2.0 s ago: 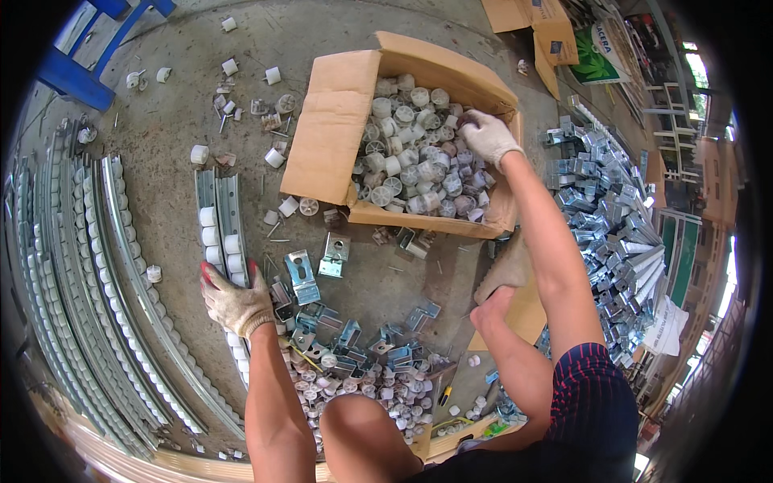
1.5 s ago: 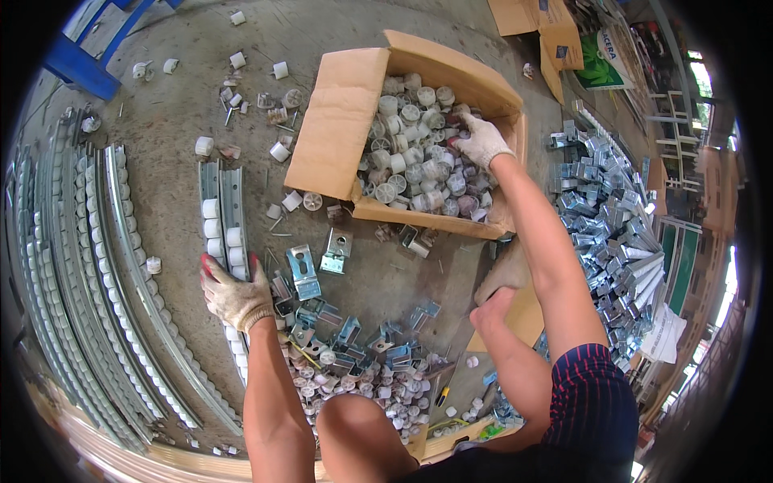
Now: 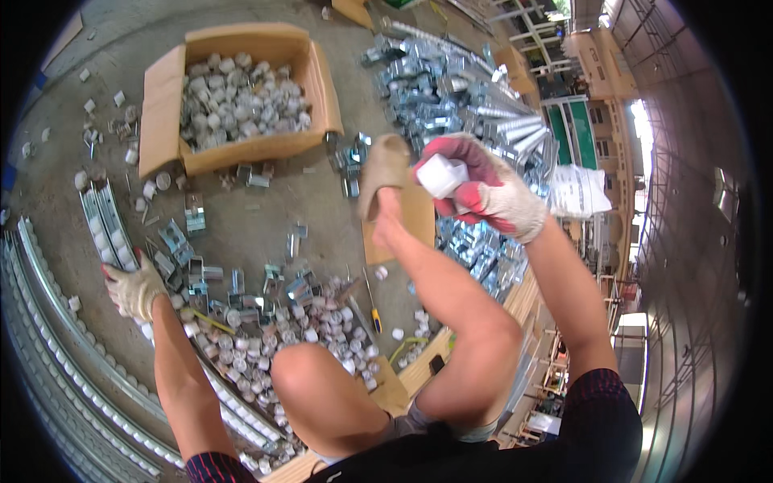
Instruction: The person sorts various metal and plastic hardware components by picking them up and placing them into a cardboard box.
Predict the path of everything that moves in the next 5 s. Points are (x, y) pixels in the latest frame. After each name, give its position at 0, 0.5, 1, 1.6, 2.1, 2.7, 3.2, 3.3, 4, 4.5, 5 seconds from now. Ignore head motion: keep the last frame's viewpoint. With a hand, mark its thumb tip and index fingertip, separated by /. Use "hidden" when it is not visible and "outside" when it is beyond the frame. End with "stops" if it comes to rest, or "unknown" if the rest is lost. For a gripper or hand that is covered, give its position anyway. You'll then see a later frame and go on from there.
metal-handled hammer: (359, 314) (359, 314) (359, 314) (368, 319) (398, 259) (397, 268) stops
few white plastic rollers: (441, 176) (453, 306) (389, 344) hidden hidden hidden hidden hidden hidden hidden hidden
white plastic roller: hidden hidden hidden hidden hidden (346, 315) (376, 334) (388, 335) (388, 335) hidden hidden
pinkish plastic roller: (382, 273) (382, 273) (382, 273) (382, 273) (382, 273) (382, 273) (382, 273) (382, 273) (362, 293) hidden hidden
left hand: (139, 247)/(104, 262) (142, 240)/(99, 259) (127, 242)/(84, 258) (320, 346)/(286, 327) (314, 343)/(269, 329) (336, 337)/(319, 315) (333, 342)/(309, 321) (332, 342)/(307, 322) (330, 341)/(298, 321) (325, 354)/(289, 332) (330, 346)/(307, 327)
right hand: (464, 191)/(428, 148) (462, 308)/(450, 292) (395, 348)/(389, 335) (353, 304)/(356, 301) (378, 253)/(382, 234) (349, 321)/(342, 305) (380, 328)/(368, 321) (385, 319)/(378, 308) (364, 291)/(360, 283) (339, 305)/(343, 273) (338, 307)/(335, 313)

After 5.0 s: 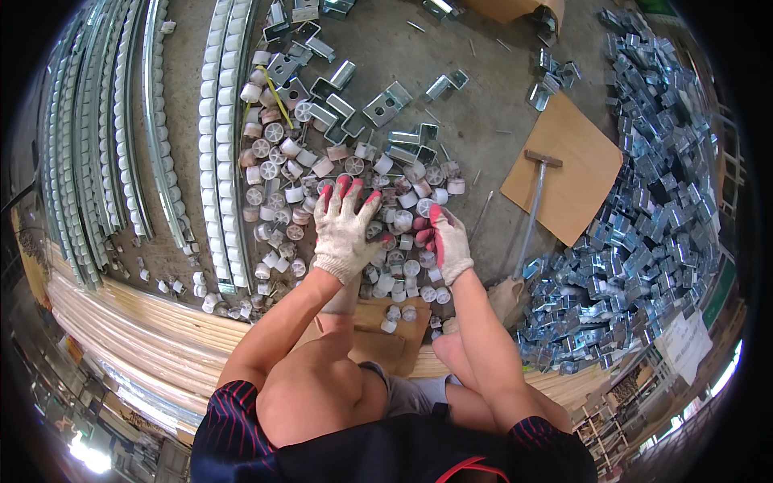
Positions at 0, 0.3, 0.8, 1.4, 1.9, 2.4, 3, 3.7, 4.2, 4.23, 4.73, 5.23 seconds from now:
white plastic roller: (425, 208) (462, 214) (436, 208) hidden hidden hidden hidden hidden hidden hidden hidden hidden
handful of plastic rollers: hidden hidden (395, 202) (393, 194) (362, 198) (372, 194) (420, 162) hidden hidden hidden hidden hidden
white plastic roller: hidden hidden hidden hidden hidden hidden (438, 237) (438, 237) (453, 283) (446, 296) hidden hidden
left hand: (385, 240)/(377, 194) (384, 239)/(376, 195) (367, 244)/(339, 180) (381, 243)/(358, 168) (351, 223)/(353, 163) (368, 206)/(370, 176) (407, 177)/(413, 141) outside (349, 265)/(341, 237) (351, 267)/(342, 238) (381, 283)/(409, 246) (380, 242)/(392, 208)
right hand: (431, 206)/(421, 213) (473, 209)/(447, 223) (451, 220)/(453, 213) (397, 217)/(424, 172) (379, 196)/(383, 172) (390, 198)/(392, 166) (430, 181)/(443, 139) (548, 17)/(540, 15) (451, 296)/(453, 273) (449, 310)/(450, 285) (417, 288)/(420, 247) (446, 229)/(456, 212)

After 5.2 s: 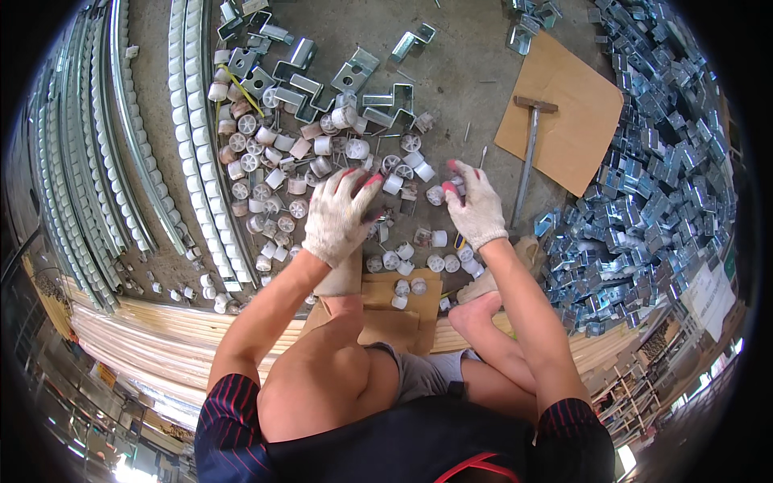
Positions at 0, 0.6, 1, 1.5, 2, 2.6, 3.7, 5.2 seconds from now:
handful of plastic rollers: (449, 191) (449, 208) (444, 207) (420, 156) (409, 181) (395, 186) hidden hidden
handful of plastic rollers: hidden hidden hidden hidden hidden (336, 137) (336, 137) (356, 141)
left hand: (375, 215)/(380, 178) (409, 216)/(414, 193) (377, 215)/(373, 193) (393, 182)/(404, 143) (381, 208)/(389, 161) (376, 214)/(367, 145) (252, 101)/(238, 80) (365, 172)/(352, 121)
right hand: (445, 192)/(453, 173) (442, 212)/(443, 190) (435, 217)/(441, 195) (433, 162)/(424, 121) (416, 196)/(412, 156) (408, 205)/(395, 158) (500, 80)/(493, 78) (380, 140)/(374, 105)

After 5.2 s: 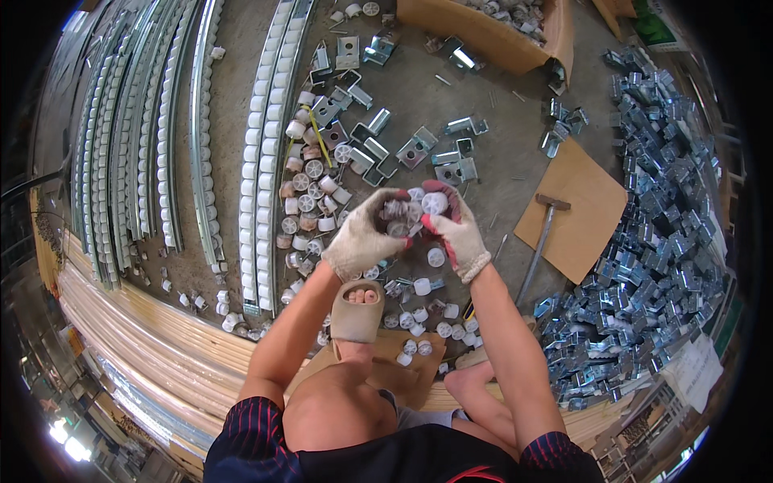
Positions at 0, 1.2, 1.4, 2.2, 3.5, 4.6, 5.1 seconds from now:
grey-white plastic roller: hidden (409, 231) (401, 231) (395, 238) (406, 252) hidden hidden
handful of plastic rollers: hidden hidden hidden (320, 250) (320, 250) (334, 249) (351, 227)
left hand: (411, 238)/(408, 193) (406, 250)/(411, 216) (398, 247)/(402, 216) (399, 255)/(388, 230) (404, 243)/(404, 232) (345, 281)/(300, 235) (365, 261)/(339, 202)
right hand: (427, 214)/(428, 183) (443, 280)/(446, 253) (453, 304)/(455, 279) (417, 246)/(419, 224) (413, 233)/(413, 236) (370, 267)/(375, 218) (355, 259)/(358, 211)

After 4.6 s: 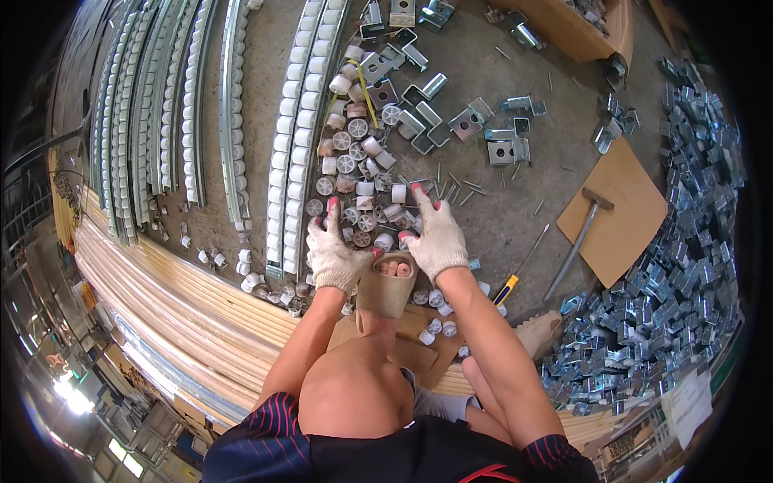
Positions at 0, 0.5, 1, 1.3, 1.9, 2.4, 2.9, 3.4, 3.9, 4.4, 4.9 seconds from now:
handful of plastic rollers: (372, 217) (394, 196) (582, 48) hidden hidden hidden hidden hidden hidden hidden hidden
handful of plastic rollers: (353, 142) (353, 142) (353, 142) (353, 142) (389, 140) (379, 166) (377, 156) (407, 139) outside hidden hidden
yellow plastic strap: (366, 94) (366, 94) (366, 94) (366, 94) (366, 94) (366, 94) (366, 94) (378, 122) hidden hidden hidden
handful of plastic rollers: hidden hidden hidden hidden hidden hidden hidden hidden hidden (392, 234) (375, 241)
left hand: (376, 251)/(334, 198) (402, 233)/(380, 167) (547, 80)/(554, 5) outside (391, 145)/(362, 103) (365, 219)/(332, 155) (379, 200)/(353, 138) (420, 176)/(403, 110) outside (357, 249)/(326, 204) (352, 283)/(325, 241)
right hand: (406, 239)/(416, 187) (392, 229)/(400, 179) (549, 79)/(547, 44) (619, 49)/(616, 44) (416, 136)/(406, 106) (426, 185)/(437, 142) (391, 170)/(402, 115) (411, 120)/(419, 108) unknown

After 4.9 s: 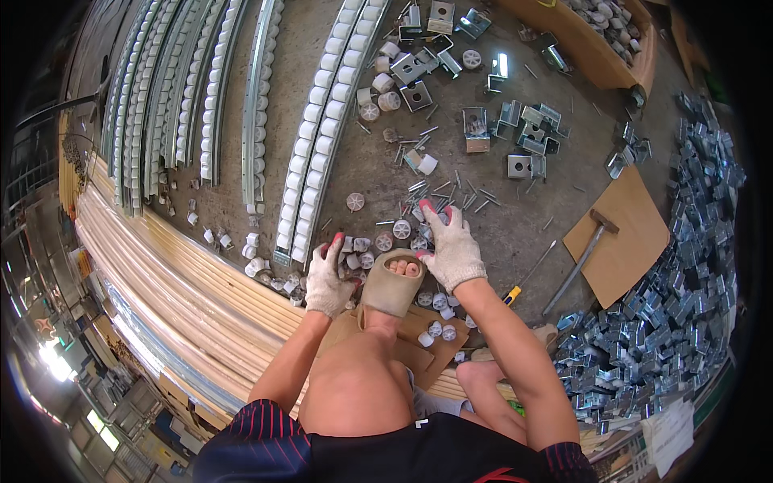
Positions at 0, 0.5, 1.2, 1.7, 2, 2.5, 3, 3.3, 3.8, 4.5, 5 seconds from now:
handful of plastic rollers: (386, 239) (389, 233) (398, 216) (409, 221) (460, 178) hidden hidden hidden hidden hidden hidden
few dirty plastic rollers: hidden hidden hidden hidden hidden (396, 218) (375, 223) (360, 184) (381, 95) (395, 123) (385, 157)
few whitish plastic rollers: (426, 164) (426, 164) (426, 164) (426, 164) (426, 164) (426, 164) (426, 164) (429, 164) (436, 165) (476, 60) (489, 94)
left hand: (358, 278)/(337, 233) (350, 294)/(335, 238) (385, 242)/(388, 185) (404, 255)/(407, 193) (460, 216)/(465, 133) (515, 9)/outside (392, 232)/(375, 197) (377, 197)/(353, 162) (405, 123)/(383, 82) (412, 143)/(395, 108) (396, 169)/(388, 140)
right hand: (424, 256)/(427, 204) (430, 254)/(432, 202) (415, 241)/(419, 193) (427, 238)/(430, 202) (485, 196)/(499, 152) (629, 137)/(635, 126) (462, 220)/(463, 199) (428, 199)/(432, 166) (433, 167)/(440, 154) (480, 63)/(479, 46) (482, 98)/(495, 79)

